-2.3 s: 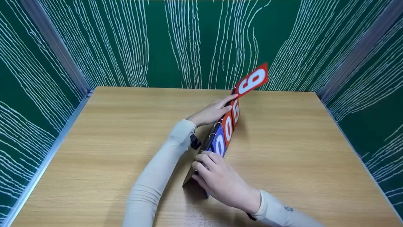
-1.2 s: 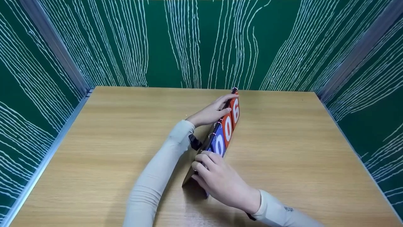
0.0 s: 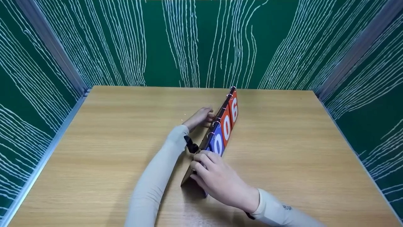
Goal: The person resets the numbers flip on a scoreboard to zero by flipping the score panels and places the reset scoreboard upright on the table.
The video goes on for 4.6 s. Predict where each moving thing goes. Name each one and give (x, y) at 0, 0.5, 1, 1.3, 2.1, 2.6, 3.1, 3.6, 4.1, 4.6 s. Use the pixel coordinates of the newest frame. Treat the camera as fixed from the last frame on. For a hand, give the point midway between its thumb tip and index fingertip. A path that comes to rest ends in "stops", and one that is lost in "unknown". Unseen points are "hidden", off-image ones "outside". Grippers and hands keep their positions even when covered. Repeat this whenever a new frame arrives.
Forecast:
left hand: (220, 108) (220, 111) (222, 115) (223, 116) (227, 117) (226, 116) (225, 116) (225, 116) (223, 115) (222, 119)

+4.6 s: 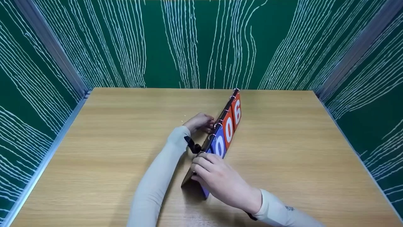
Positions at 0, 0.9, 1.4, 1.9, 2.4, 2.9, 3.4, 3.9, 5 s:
left hand: (223, 120) (220, 118) (218, 115) (215, 111) (213, 108) (209, 105) (204, 87) (217, 81) (236, 89)

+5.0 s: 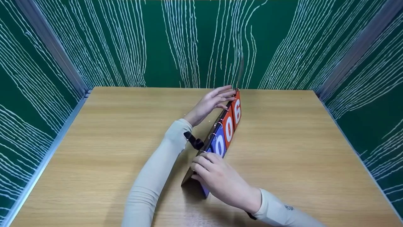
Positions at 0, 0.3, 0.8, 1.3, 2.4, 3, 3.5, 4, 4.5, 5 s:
left hand: (237, 89) (239, 91) (243, 99) (243, 102) (225, 112) (221, 114) (219, 113) (218, 113) (218, 113) (217, 110)

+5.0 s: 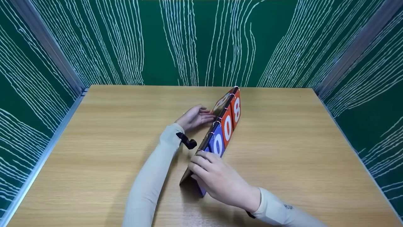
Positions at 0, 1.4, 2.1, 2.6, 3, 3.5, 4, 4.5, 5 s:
left hand: (216, 108) (201, 88) (213, 80) (229, 86) (237, 93) (240, 98) stops

